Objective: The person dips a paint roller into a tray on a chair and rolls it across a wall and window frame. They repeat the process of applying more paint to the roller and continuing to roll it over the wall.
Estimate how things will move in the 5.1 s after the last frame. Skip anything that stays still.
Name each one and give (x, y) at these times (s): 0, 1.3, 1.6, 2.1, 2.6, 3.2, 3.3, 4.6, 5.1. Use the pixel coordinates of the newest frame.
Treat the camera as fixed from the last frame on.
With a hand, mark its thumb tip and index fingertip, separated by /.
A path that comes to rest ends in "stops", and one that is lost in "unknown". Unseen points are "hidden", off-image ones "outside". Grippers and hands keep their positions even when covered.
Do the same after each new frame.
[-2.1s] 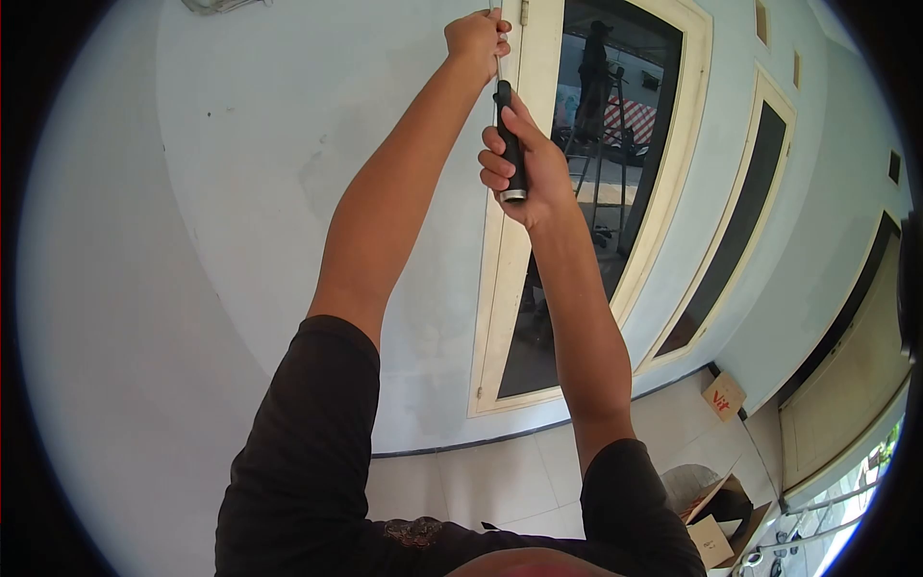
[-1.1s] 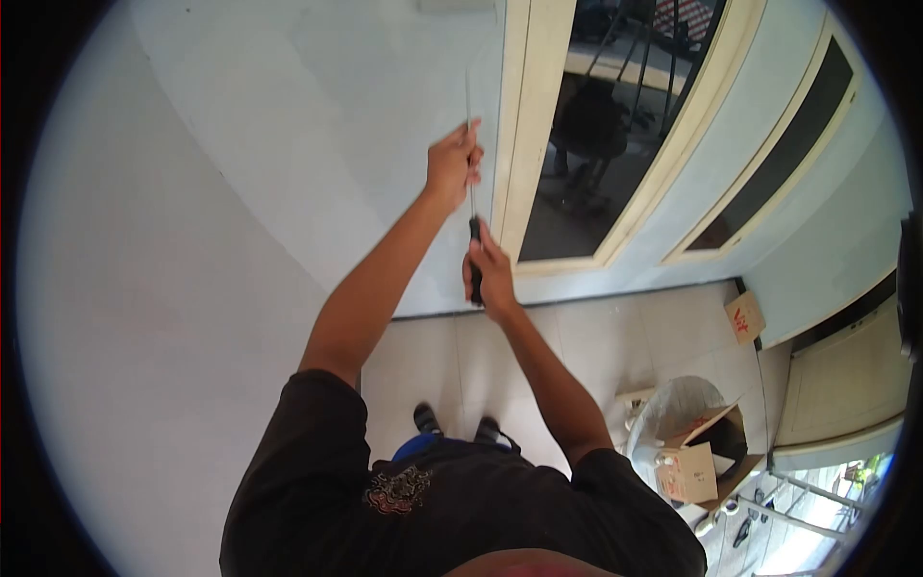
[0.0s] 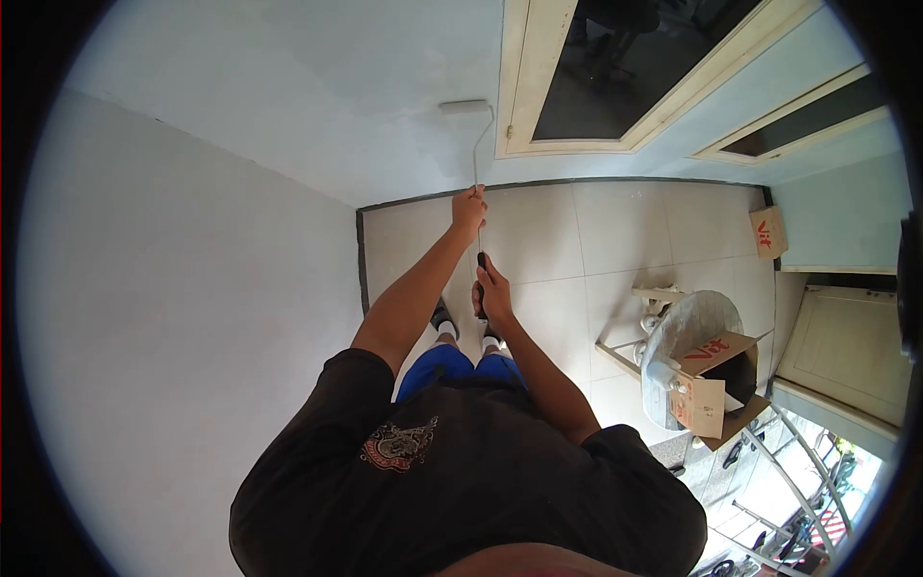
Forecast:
long-handled paint roller: (476, 188) (480, 176) (474, 147) (469, 171) (485, 170) (477, 168) (474, 179) (495, 174) (478, 109)
left hand: (481, 186)/(488, 187) (485, 183)/(489, 177) (482, 153)/(485, 144) (473, 185)/(471, 174) (491, 183)/(491, 173) (483, 181)/(485, 173) (478, 193)/(479, 184) (505, 188)/(505, 180) (491, 118)/(489, 106)
right hand: (479, 271)/(482, 255) (481, 259)/(483, 243) (481, 237)/(482, 221) (466, 258)/(468, 244) (485, 251)/(489, 239) (482, 253)/(486, 240) (475, 259)/(480, 248) (503, 254)/(507, 241) (503, 202)/(508, 182)

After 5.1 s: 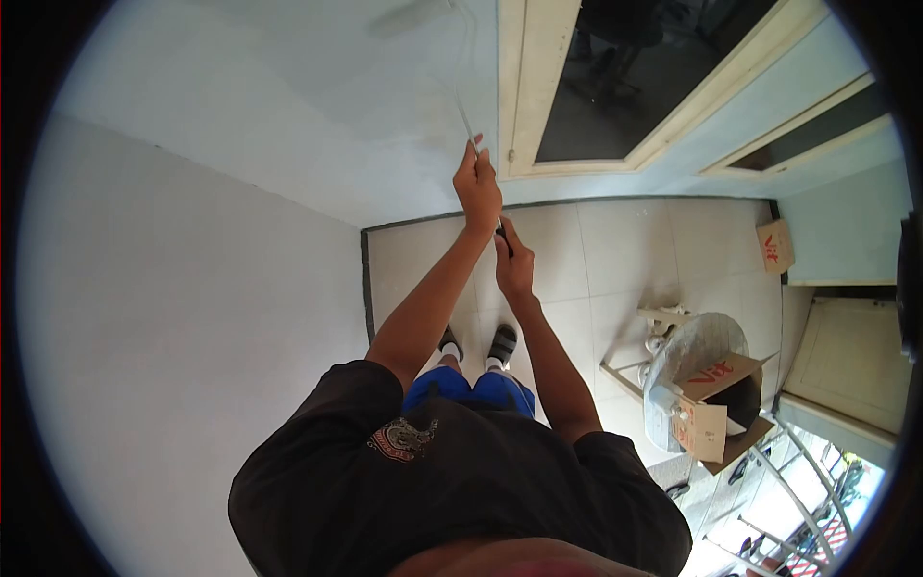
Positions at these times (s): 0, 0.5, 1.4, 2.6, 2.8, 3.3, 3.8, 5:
long-handled paint roller: (473, 141) (467, 197) (474, 241) (664, 449) (673, 520) (628, 571) outside (495, 563)
left hand: (485, 153)/(484, 139) (470, 212)/(466, 201) (480, 236)/(482, 236) (641, 473)/(652, 462) (651, 539)/(662, 531) (599, 569)/(600, 569) outside (523, 540)/(529, 533)
right hand: (500, 237)/(505, 216) (472, 285)/(476, 270) (479, 299)/(478, 292) (580, 489)/(589, 478) (596, 533)/(583, 531) (584, 557)/(575, 553) outside/(593, 570) (535, 566)/(547, 561)

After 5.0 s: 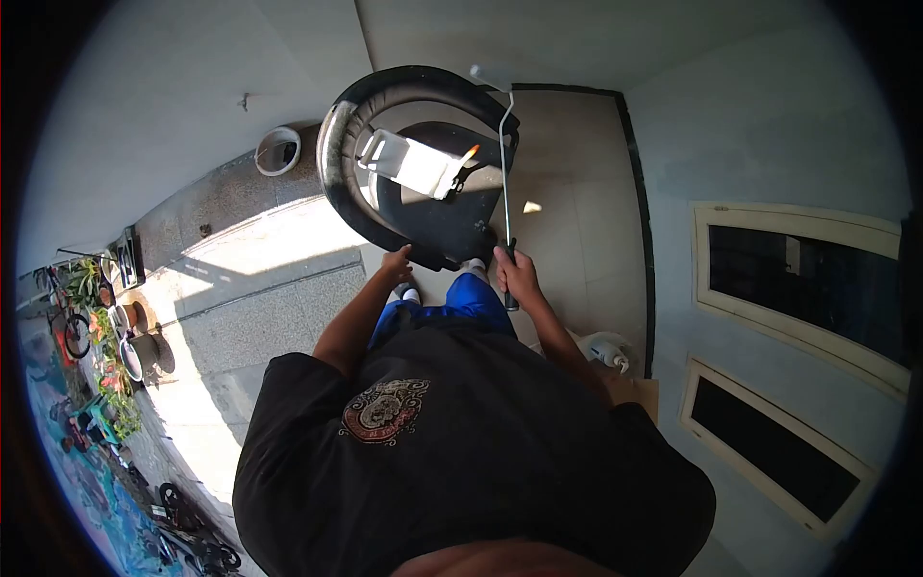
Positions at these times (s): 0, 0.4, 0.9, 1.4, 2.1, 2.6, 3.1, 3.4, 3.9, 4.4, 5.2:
long-handled paint roller: (505, 185) (556, 199) (548, 119) (518, 110) (548, 140) (539, 163) (580, 159) (464, 155) (429, 177) (424, 176) (420, 184)
black chair with curved padded backrest: (421, 170) (425, 164) (425, 159) (431, 153) (426, 151) (419, 140) (420, 131) (412, 131) (400, 132) (397, 128) (397, 122)
left hand: (410, 244)/(405, 254) (380, 221)/(352, 237) (382, 216)/(358, 226) (380, 217)/(359, 226) (356, 175)/(336, 178) (340, 134)/(312, 135) stops
right hand: (497, 249)/(501, 267) (532, 267)/(531, 273) (527, 121)/(527, 121) (520, 115)/(514, 118) (533, 149)/(528, 149) (519, 175)/(515, 175) (545, 190)/(547, 188) (475, 226)/(479, 225) (440, 224)/(444, 219) (432, 215)/(438, 209) (431, 228)/(435, 224)

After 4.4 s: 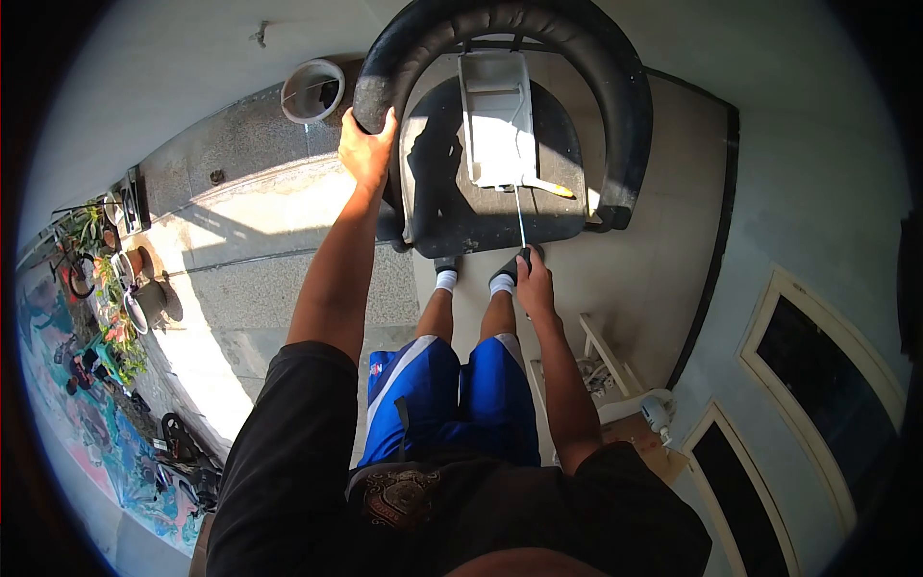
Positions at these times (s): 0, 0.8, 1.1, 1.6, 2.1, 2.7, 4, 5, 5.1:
long-handled paint roller: (518, 195) (511, 208) (513, 244) (510, 214) (517, 262) (525, 234) (510, 213) (500, 258) (506, 252)
right hand: (521, 259)/(528, 246) (517, 284)/(522, 272) (518, 324)/(520, 310) (510, 286)/(510, 276) (522, 338)/(524, 325) (532, 313)/(535, 301) (503, 268)/(512, 259) (498, 342)/(504, 319) (501, 336)/(509, 311)

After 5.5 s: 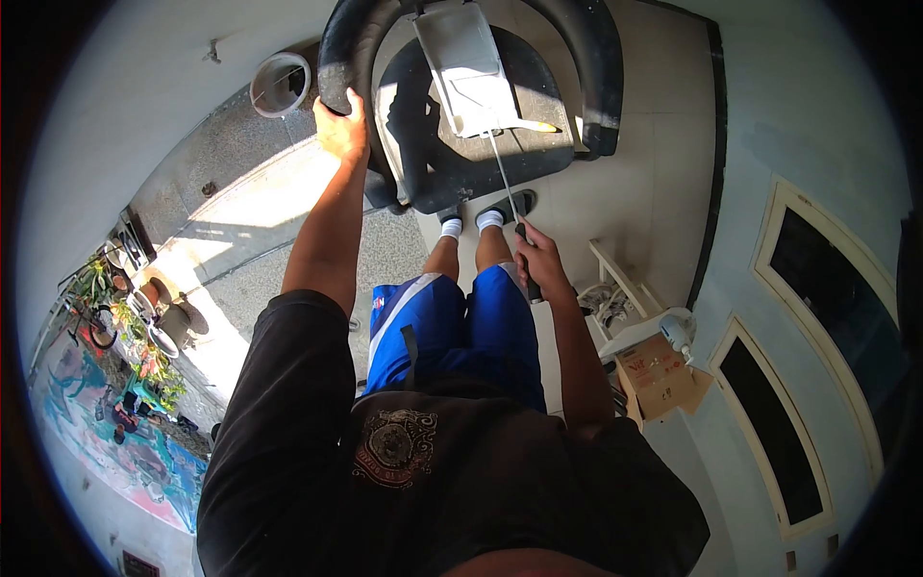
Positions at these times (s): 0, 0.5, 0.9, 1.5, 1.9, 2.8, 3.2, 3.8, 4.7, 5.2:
long-handled paint roller: (502, 170) (503, 199) (568, 289) (617, 415) (594, 440) (606, 438) (633, 439) (709, 424) (808, 344) (854, 289)
black chair with curved padded backrest: (469, 84) (468, 79) (455, 73) (454, 45) stops
left hand: (352, 89)/(323, 95) (353, 85)/(323, 90) (370, 141)/(348, 137) (581, 379)/(575, 356) (590, 444)/(582, 425) (600, 440)/(596, 438) (617, 452)/(614, 445) (685, 445)/(684, 440) (790, 364)/(789, 364) (843, 312)/(842, 311)
right hand: (516, 237)/(516, 217) (513, 287)/(525, 261) (546, 371)/(560, 345) (570, 444)/(583, 429) (558, 462)/(567, 447) (560, 462)/(561, 454) (572, 462)/(574, 458) (640, 445)/(639, 442) (743, 384)/(744, 375) (805, 321)/(804, 300)

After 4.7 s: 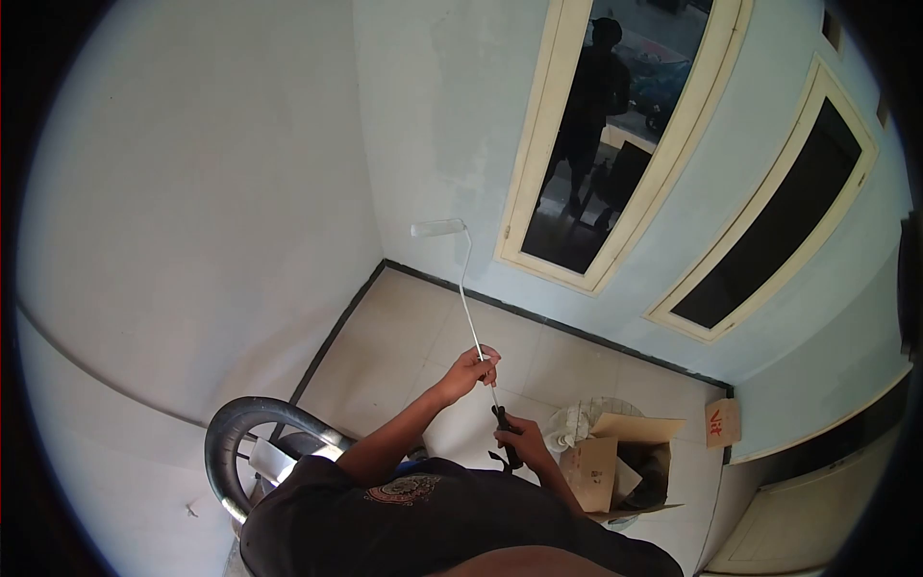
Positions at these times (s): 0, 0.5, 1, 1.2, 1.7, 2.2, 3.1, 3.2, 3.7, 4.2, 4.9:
long-handled paint roller: (475, 332) (440, 250) (418, 209) (413, 199) (373, 190) (382, 194) (398, 196) (401, 198) (400, 205) (414, 207) (418, 246)
left hand: (493, 360)/(498, 359) (453, 270)/(456, 269) (436, 221)/(438, 220) (429, 212)/(432, 211) (387, 198)/(389, 199) (393, 196)/(394, 201) (410, 197)/(413, 205) (411, 200)/(415, 207) (402, 211)/(405, 216) (417, 222)/(423, 226) (416, 254)/(418, 259)
right hand: (498, 431)/(495, 425) (444, 342)/(437, 336) (434, 276)/(432, 282) (430, 258)/(428, 266) (394, 232)/(395, 247) (398, 230)/(401, 243) (425, 221)/(431, 230) (423, 223)/(429, 232) (387, 217)/(387, 219) (396, 217)/(396, 218) (397, 253)/(399, 257)

